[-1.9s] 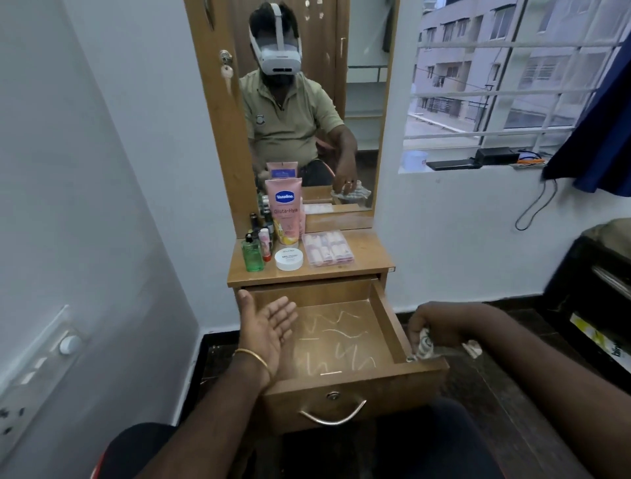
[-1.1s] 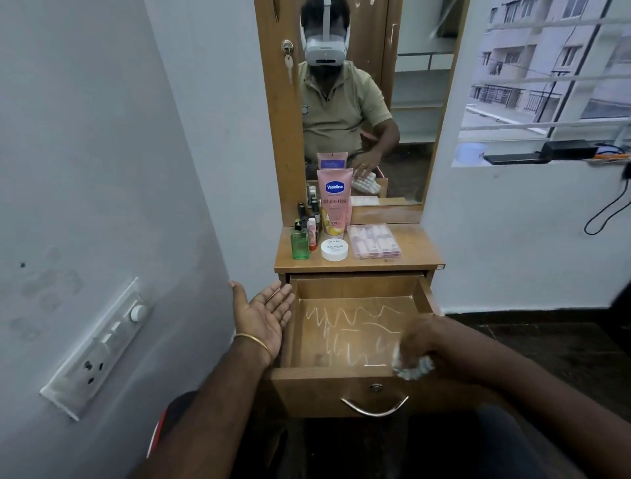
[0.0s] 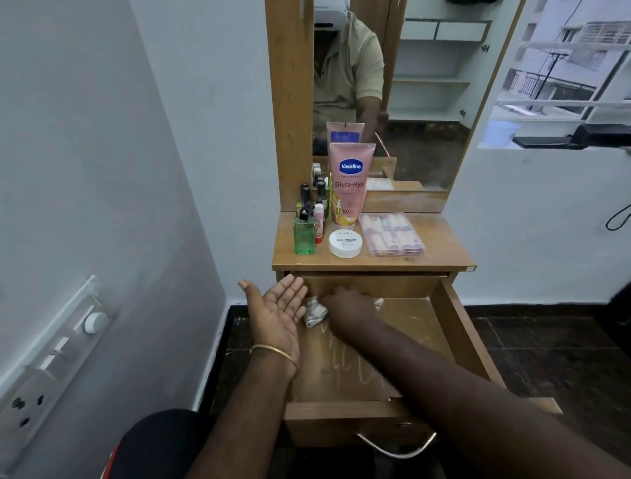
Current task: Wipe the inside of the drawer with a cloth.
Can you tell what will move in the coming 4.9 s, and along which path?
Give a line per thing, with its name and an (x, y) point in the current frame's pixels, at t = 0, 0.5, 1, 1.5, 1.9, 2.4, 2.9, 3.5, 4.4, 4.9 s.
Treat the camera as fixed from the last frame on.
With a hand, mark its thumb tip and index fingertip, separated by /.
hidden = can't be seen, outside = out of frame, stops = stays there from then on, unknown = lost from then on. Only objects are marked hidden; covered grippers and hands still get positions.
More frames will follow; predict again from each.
green and white checked cloth: (317, 312) (368, 319) (346, 316) (366, 334) (372, 320) (332, 352) (377, 337) (373, 368) (346, 383) (394, 355)
left hand: (245, 280)/(295, 272) (245, 280)/(297, 273) (248, 279)/(299, 272) (250, 280)/(299, 274) (250, 278)/(301, 273) (252, 278)/(302, 274) (252, 277)/(299, 273) (260, 277)/(306, 276) stops
right hand: (329, 312)/(320, 300) (371, 318)/(361, 303) (348, 320)/(347, 309) (375, 331)/(359, 326) (384, 321)/(377, 312) (337, 353)/(327, 344) (385, 341)/(380, 329) (375, 361)/(362, 352) (338, 381)/(335, 371) (405, 372)/(407, 345)

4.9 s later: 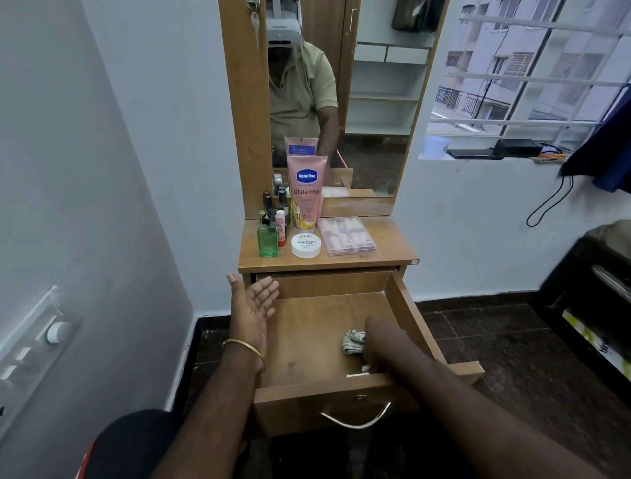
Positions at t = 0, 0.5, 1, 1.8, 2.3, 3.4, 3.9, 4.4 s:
green and white checked cloth: (354, 342) (300, 371) (372, 332) (366, 362) (286, 371) (371, 362) (361, 331) (306, 388)
left hand: (231, 275)/(273, 275) (229, 276)/(271, 276) (229, 276)/(272, 276) (226, 278)/(271, 275) (225, 278)/(271, 275) (234, 277)/(274, 277) (197, 282)/(248, 274) (160, 296)/(217, 286)
right hand: (364, 355)/(365, 333) (313, 374)/(296, 366) (375, 336)/(362, 324) (381, 363)/(375, 359) (294, 379)/(283, 371) (377, 368)/(379, 361) (370, 330)/(363, 335) (297, 375)/(288, 378)

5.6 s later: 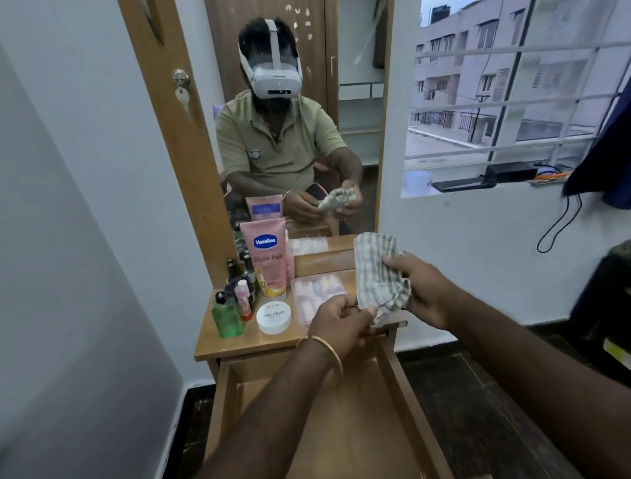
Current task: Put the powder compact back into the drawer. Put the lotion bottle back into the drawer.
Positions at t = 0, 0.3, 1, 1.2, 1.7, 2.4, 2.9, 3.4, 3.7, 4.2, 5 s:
green and white checked cloth: (379, 274) (371, 268) (366, 295) stops
clear plastic box of pink items: (318, 296) (318, 296) (318, 296) (318, 296) (320, 300) (333, 351) (362, 446) (365, 454) (362, 455) (375, 453) (375, 453)
round white compact container: (273, 316) (273, 316) (273, 316) (273, 316) (273, 316) (273, 316) (273, 316) (273, 316) (273, 316) (273, 316) (352, 421)
left hand: (375, 310)/(373, 305) (379, 290)/(372, 292) (346, 315)/(346, 326) (330, 315)/(332, 323) (322, 323)/(327, 328) (313, 363)/(308, 350) (333, 426)/(335, 407) (345, 441)/(342, 425) (349, 449)/(343, 431) (268, 360)/(262, 351) (275, 374)/(272, 364)
right hand: (385, 261)/(374, 263) (372, 261)/(380, 252) (329, 283)/(335, 253) (325, 311)/(317, 259) (328, 321)/(304, 270) (318, 393)/(345, 298) (352, 394)/(346, 386) (352, 427)/(353, 419) (354, 437)/(355, 430) (260, 334)/(286, 308) (327, 456)/(340, 400)

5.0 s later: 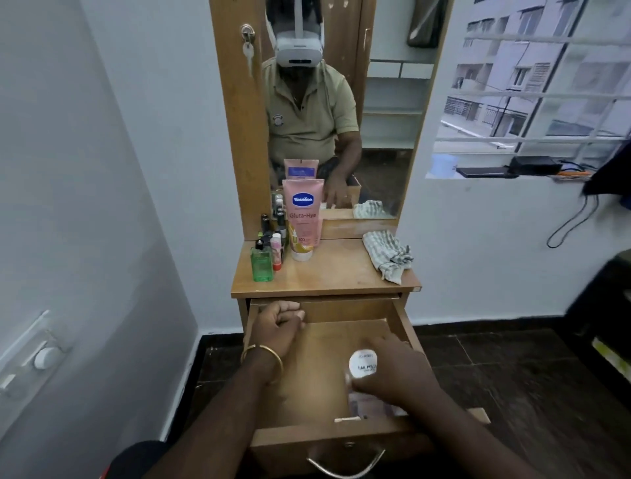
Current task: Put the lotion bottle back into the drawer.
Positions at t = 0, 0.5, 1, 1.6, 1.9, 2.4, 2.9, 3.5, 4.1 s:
round white compact container: (363, 363) (375, 391) stops
pink Vaseline lotion tube: (303, 216) (303, 216) (301, 219) (354, 300) (351, 326) stops
small pink bottle with pale cap: (315, 226) (315, 226) (315, 226) (315, 226) (315, 226) (315, 226) (315, 226) (314, 227) (347, 257)
left hand: (302, 315)/(300, 307) (299, 312)/(296, 305) (304, 314)/(303, 306) (301, 311)/(304, 312) (315, 330)/(312, 327) (317, 354)/(311, 317) (326, 351)/(309, 316) (322, 338)/(297, 305) (316, 311)/(311, 299)
right hand: (345, 381)/(357, 342) (338, 370)/(352, 325) (297, 192)/(298, 178) (394, 294)/(396, 288) (375, 337)/(380, 331) (372, 333)/(369, 331) (351, 289)/(356, 286) (318, 216)/(311, 199) (358, 236)/(361, 233)

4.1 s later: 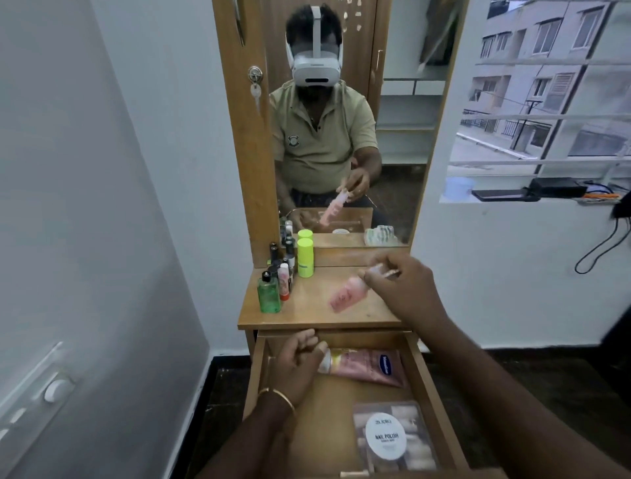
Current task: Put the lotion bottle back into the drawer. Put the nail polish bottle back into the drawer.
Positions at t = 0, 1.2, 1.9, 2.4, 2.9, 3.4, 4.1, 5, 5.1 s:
small pink bottle with pale cap: (356, 289) (376, 390) stops
neon yellow-green bottle: (306, 258) (306, 258) (305, 255) (329, 311) (340, 439) (345, 445) stops
green bottle with black cap: (268, 294) (268, 294) (268, 294) (268, 294) (268, 294) (268, 294) (268, 294) (303, 368) (308, 390)
left hand: (323, 347)/(318, 333) (354, 353)/(371, 385) (293, 327)/(318, 356) (289, 329)/(309, 346) (317, 364)/(337, 405) (333, 370)/(341, 418) (303, 346)/(314, 378) (299, 370)/(297, 349) (303, 391)/(302, 369)
right hand: (365, 272)/(368, 270) (392, 375)/(389, 370) (296, 256)/(304, 242) (325, 290)/(334, 286) (326, 405)/(339, 410) (330, 414)/(338, 408) (280, 298)/(282, 271) (298, 356)/(300, 337) (303, 377)/(304, 359)

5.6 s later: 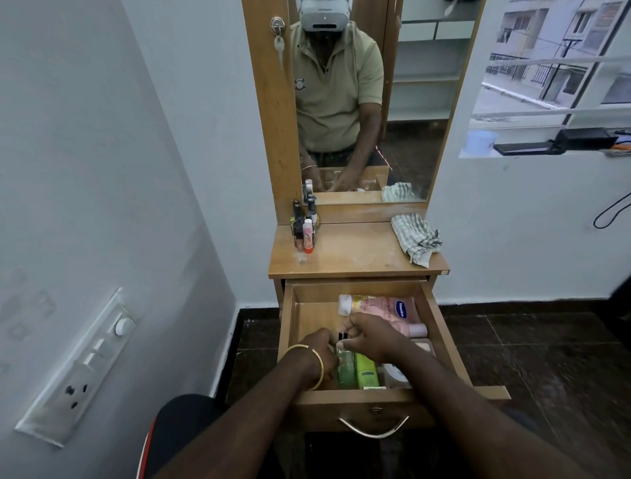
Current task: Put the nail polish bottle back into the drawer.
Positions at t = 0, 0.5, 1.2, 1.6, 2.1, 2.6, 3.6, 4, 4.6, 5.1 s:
pink and red lip balm tube: (309, 237) (309, 237) (307, 241) (321, 252) (344, 315) (351, 335) (357, 336) stops
nail polish bottle with white cap: hidden hidden hidden (308, 232) (308, 232) (308, 232) (308, 230) (314, 245) (306, 364) (300, 382)
nail polish bottle with black cap: (299, 238) (299, 238) (299, 238) (299, 238) (299, 238) (299, 238) (298, 235) (300, 247) (292, 364) hidden
left hand: (341, 359)/(339, 349) (340, 371)/(339, 363) (306, 282)/(306, 272) (308, 277)/(307, 275) (323, 306)/(332, 314) (339, 333)/(342, 341) (300, 248)/(297, 221) (303, 251)/(302, 243) (300, 370)/(298, 359) (291, 385)/(290, 361)
right hand: (339, 346)/(339, 333) (337, 356)/(341, 357) (305, 238)/(302, 218) (324, 246)/(323, 244) (356, 320)/(354, 307) (365, 329)/(357, 325) (312, 235)/(306, 214) (314, 244)/(313, 237) (305, 366)/(303, 357) (302, 387)/(299, 384)

